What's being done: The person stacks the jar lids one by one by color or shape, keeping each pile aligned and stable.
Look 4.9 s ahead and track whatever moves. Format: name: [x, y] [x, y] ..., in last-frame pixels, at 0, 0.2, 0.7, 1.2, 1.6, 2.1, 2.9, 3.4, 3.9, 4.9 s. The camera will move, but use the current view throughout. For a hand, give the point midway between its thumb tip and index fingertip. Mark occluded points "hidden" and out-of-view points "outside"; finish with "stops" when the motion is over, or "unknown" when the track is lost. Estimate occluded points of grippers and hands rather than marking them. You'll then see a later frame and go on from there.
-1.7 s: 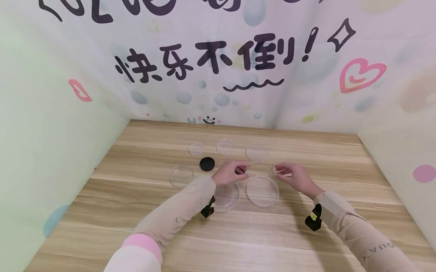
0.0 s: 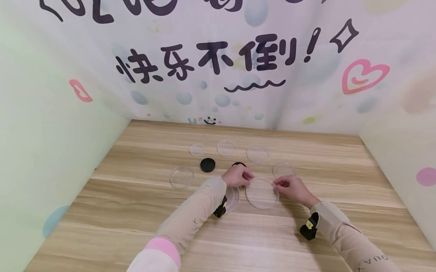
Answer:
large clear plastic lid: [262, 193] [262, 193] [263, 186] [251, 178] [237, 179] [225, 182] [220, 192] [220, 193] [221, 192] [223, 191]
left hand: [251, 181] [251, 180] [250, 174] [239, 167] [224, 168] [214, 171] [207, 181] [208, 182] [210, 180] [211, 179]
right hand: [273, 186] [274, 185] [274, 178] [262, 171] [249, 171] [237, 172] [230, 180] stops

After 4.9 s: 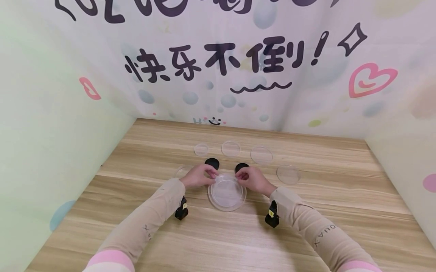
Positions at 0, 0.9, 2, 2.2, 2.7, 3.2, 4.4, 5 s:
medium clear plastic lid: [184, 173] [184, 173] [184, 173] [184, 173] [185, 176] [184, 176] [193, 173] [209, 169]
left hand: [216, 178] [199, 161] [178, 164] [179, 166] [178, 169] [177, 169] [184, 164] [199, 160]
right hand: [236, 180] [227, 170] [197, 162] [194, 163] [192, 166] [192, 169] [199, 162] [215, 159]

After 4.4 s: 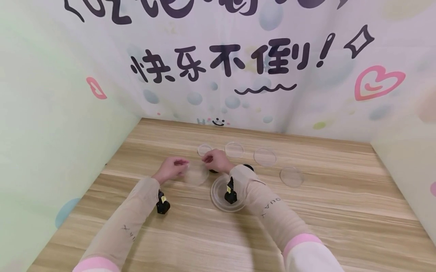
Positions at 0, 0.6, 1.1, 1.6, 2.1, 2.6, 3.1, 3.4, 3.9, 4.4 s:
medium clear plastic lid: [196, 174] [212, 170] [225, 174] [230, 184] [230, 188] [230, 190] stops
left hand: [188, 164] [203, 160] [217, 166] [223, 173] [223, 178] [223, 180] [224, 180] [224, 180] [225, 178] [231, 174]
right hand: [202, 163] [218, 159] [231, 165] [238, 174] [239, 180] [238, 182] [239, 181] [238, 181] [239, 179] [247, 177]

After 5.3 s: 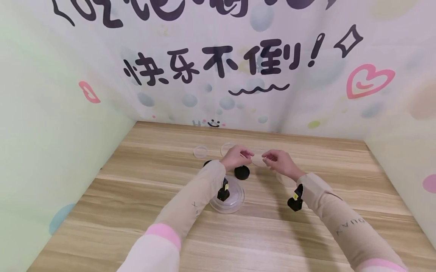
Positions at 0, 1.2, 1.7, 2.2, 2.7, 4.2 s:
left hand: [251, 158] [254, 155] [253, 157] [252, 158] [250, 158] [241, 153]
right hand: [262, 158] [268, 152] [268, 155] [269, 158] [267, 158] [261, 153]

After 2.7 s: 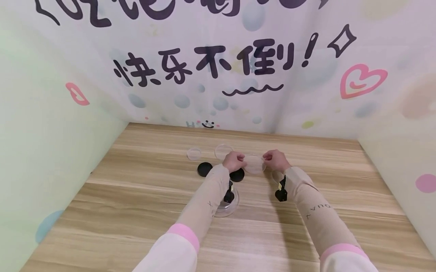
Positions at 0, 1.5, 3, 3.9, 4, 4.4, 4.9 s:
medium frosted plastic lid: [254, 164] [246, 161] [222, 188] [221, 192] stops
left hand: [246, 159] [235, 154] [213, 178] [211, 184] [211, 184] [212, 183] [210, 176]
right hand: [262, 159] [255, 154] [231, 179] [230, 184] [230, 184] [230, 184] [231, 180]

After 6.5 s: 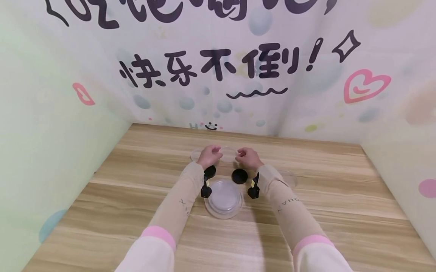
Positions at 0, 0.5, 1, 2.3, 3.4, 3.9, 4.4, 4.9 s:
small clear plastic lid: [228, 154] [229, 156] [230, 159] [229, 156] [233, 164] [230, 176] [227, 185] [225, 189]
left hand: [221, 151] [222, 153] [222, 156] [221, 152] [223, 161] [221, 169] [220, 176] [218, 181]
right hand: [234, 154] [235, 156] [238, 159] [239, 154] [241, 159] [237, 170] [235, 178] [233, 184]

